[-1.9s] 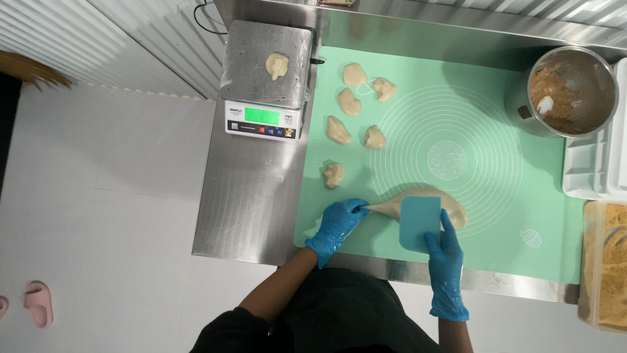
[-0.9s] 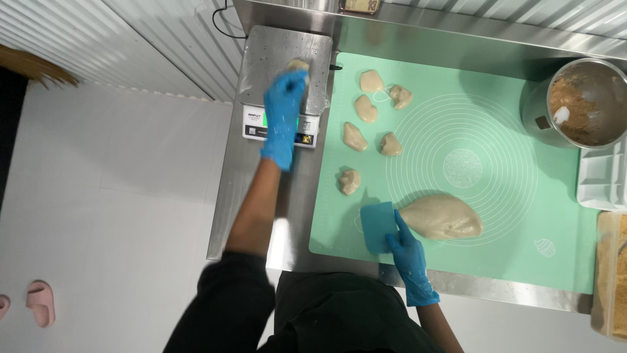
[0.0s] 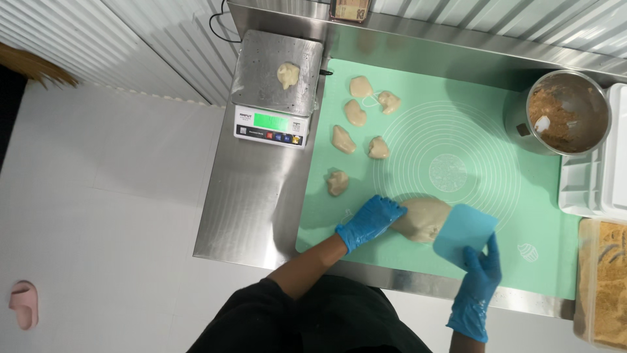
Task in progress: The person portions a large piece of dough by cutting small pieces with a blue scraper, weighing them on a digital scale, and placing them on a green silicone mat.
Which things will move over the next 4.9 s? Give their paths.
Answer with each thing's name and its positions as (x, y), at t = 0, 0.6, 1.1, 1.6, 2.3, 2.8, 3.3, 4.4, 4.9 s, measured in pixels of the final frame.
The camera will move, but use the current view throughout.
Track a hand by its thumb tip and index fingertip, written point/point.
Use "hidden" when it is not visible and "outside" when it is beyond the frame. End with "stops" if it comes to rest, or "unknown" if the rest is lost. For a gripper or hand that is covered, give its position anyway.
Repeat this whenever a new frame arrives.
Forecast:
blue plastic dough scraper: (463, 235) (458, 235) (460, 243) (471, 229) (385, 223) (423, 211) (416, 229) (423, 223) (409, 213)
small dough portion: (288, 75) (288, 75) (313, 68) (411, 130) stops
small dough portion: hidden hidden hidden hidden (373, 218) (279, 76) (276, 82) stops
tiny dough scrap: hidden hidden hidden hidden hidden hidden hidden (368, 184) (376, 210)
left hand: (392, 216)/(402, 211) (275, 94)/(290, 70) (317, 79)/(314, 63) (398, 161)/(393, 161) (374, 223)/(373, 209) (278, 87)/(277, 80) (387, 231)/(384, 216) (361, 185)/(369, 180) (378, 210)/(376, 205)
right hand: (466, 250)/(488, 234) (464, 249)/(488, 232) (465, 256)/(488, 240) (468, 243)/(483, 225) (389, 235)/(407, 210) (428, 227)/(456, 206) (427, 244)/(434, 219) (428, 235)/(451, 213) (413, 226)/(433, 202)

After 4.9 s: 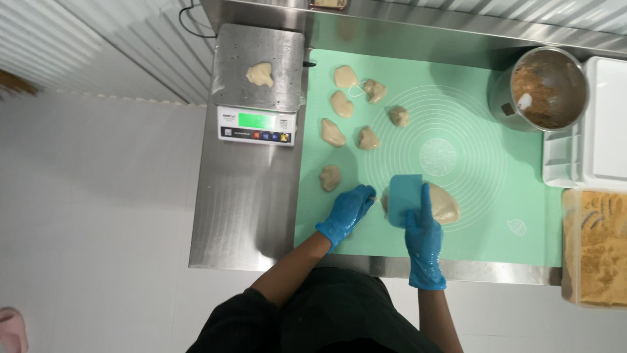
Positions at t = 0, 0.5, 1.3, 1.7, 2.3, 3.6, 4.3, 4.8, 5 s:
blue plastic dough scraper: (405, 200) (379, 204) (430, 214) (435, 216) (434, 210) (393, 223) (390, 215) (400, 218) (411, 228)
small dough portion: (260, 75) (260, 75) (260, 75) (260, 75) (260, 75) (260, 75) (257, 74) (331, 60) (399, 75)
tiny dough scrap: (372, 199) (369, 201) (364, 205) (369, 196) (394, 212) hidden hidden hidden hidden
left hand: (374, 199)/(372, 195) (364, 202)/(361, 200) (341, 190)/(350, 176) (363, 196)/(369, 191) (388, 214)/(388, 209) (223, 137)/(219, 130) (292, 105)/(274, 66) (330, 76)/(327, 52) (395, 84)/(397, 59)
right hand: (410, 213)/(428, 187) (385, 216)/(396, 189) (435, 226)/(457, 202) (441, 228)/(463, 203) (438, 222)/(459, 197) (401, 233)/(411, 206) (400, 226)/(407, 199) (410, 228)/(422, 204) (426, 236)/(432, 217)

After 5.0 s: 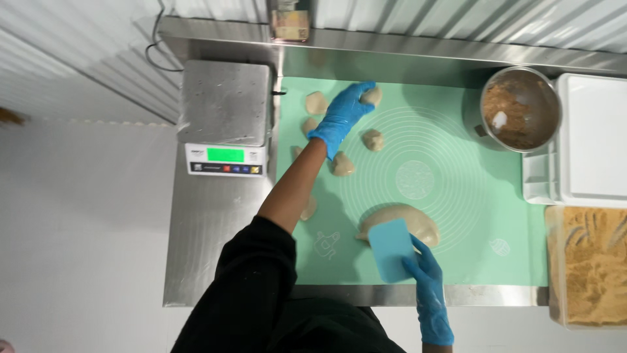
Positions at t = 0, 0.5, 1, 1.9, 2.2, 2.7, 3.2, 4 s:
blue plastic dough scraper: (391, 250) (413, 223) (427, 258) (389, 218) (389, 247) (359, 223) (394, 239) (305, 147)
small dough portion: (371, 96) (376, 113) (378, 98) (373, 101) stops
oval dough portion: hidden hidden hidden hidden (374, 246) (269, 153) (224, 103) (224, 103)
left hand: (368, 105)/(368, 81) (355, 176)/(357, 170) (379, 99)/(377, 99) (374, 223)/(374, 219) (370, 245)/(369, 234) (270, 162)/(267, 145) (263, 196)/(267, 191) (172, 151)/(171, 151)
right hand: (405, 259)/(412, 238) (415, 234)/(435, 204) (431, 268)/(453, 240) (398, 221)/(395, 202) (399, 253)/(401, 228) (363, 234)/(384, 206) (397, 248)/(422, 224) (310, 168)/(328, 132)

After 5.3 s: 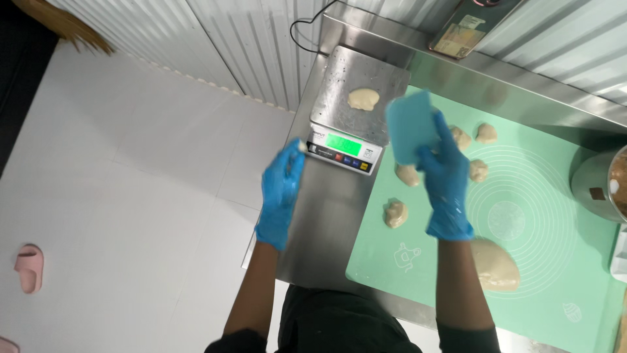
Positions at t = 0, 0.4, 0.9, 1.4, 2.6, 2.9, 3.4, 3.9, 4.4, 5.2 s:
blue plastic dough scraper: (410, 127) (495, 236) (534, 269) (465, 205) (397, 148) (505, 239) (543, 282) (531, 271) (477, 273) (440, 279)
tiny dough scrap: (302, 146) (428, 247) hidden hidden hidden hidden hidden hidden hidden hidden
left hand: (305, 157)/(301, 144) (428, 246)/(431, 241) (448, 251)/(449, 250) (353, 137)/(347, 132) (335, 154)/(332, 146) (441, 243)/(440, 242) (459, 256)/(462, 255) (351, 139)/(354, 128) (438, 255)/(440, 249) (408, 170)/(404, 171)
right hand: (421, 152)/(436, 117) (502, 258)/(526, 231) (540, 292)/(567, 268) (472, 226)/(492, 199) (408, 171)/(425, 142) (507, 264)/(536, 241) (546, 307)/(579, 288) (530, 297)/(562, 277) (488, 295)/(499, 274) (449, 298)/(464, 276)

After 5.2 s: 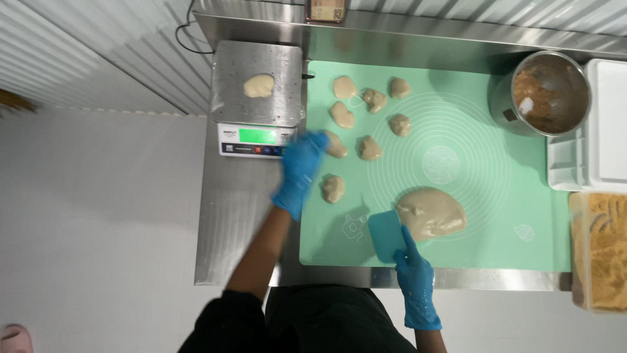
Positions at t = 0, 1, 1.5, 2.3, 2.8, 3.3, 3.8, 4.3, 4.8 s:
blue plastic dough scraper: (387, 236) (381, 227) (388, 230) (450, 246) (414, 191) (411, 226) (415, 211) (401, 225) (399, 228)
oval dough portion: (259, 86) (259, 86) (261, 88) (418, 119) (421, 103) stops
elongated dough portion: hidden hidden hidden hidden hidden (401, 230) (378, 223) (377, 223) (351, 218)
left hand: (323, 142)/(322, 144) (180, 140)/(185, 125) (260, 99)/(256, 74) (417, 110)/(411, 109) (398, 201)/(397, 196) (397, 221)/(395, 214) (374, 227)/(370, 215) (371, 229)/(370, 218) (345, 218)/(347, 215)
right hand: (398, 251)/(406, 227) (394, 242)/(401, 218) (399, 246)/(406, 221) (454, 256)/(454, 241) (424, 197)/(423, 171) (422, 236)/(417, 211) (420, 224)/(432, 200) (404, 235)/(416, 212) (409, 238)/(416, 213)

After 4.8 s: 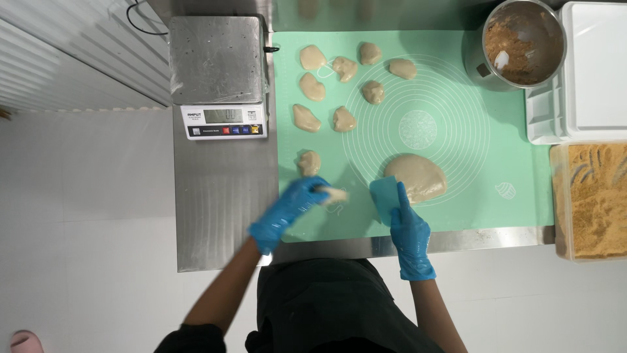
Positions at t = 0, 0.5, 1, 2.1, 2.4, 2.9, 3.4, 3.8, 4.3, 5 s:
blue plastic dough scraper: (385, 200) (405, 202) (378, 221) (369, 219) (369, 219) (369, 219) (369, 219) (369, 219) (369, 219) hidden
elongated dough portion: (332, 194) (210, 45) (209, 51) stops
tiny dough ball: hidden (377, 182) (377, 182) (379, 193) (370, 194) (286, 176) (245, 173) (241, 173) (248, 164) (283, 170)
left hand: (328, 194)/(331, 192) (213, 54)/(210, 46) (361, 169)/(377, 161) (374, 196)/(378, 188) (367, 198)/(369, 189) (279, 182)/(282, 174) (234, 175)/(239, 170) (230, 175)/(236, 169) (232, 165)/(241, 158) (273, 175)/(276, 162)
right hand: (396, 210)/(401, 183) (417, 210)/(428, 189) (396, 225)/(399, 205) (386, 200)/(394, 192) (377, 201)/(380, 196) (333, 171)/(330, 168) (291, 142)/(283, 143) (289, 144)/(290, 148) (282, 147)/(277, 153) (280, 176)/(280, 162)

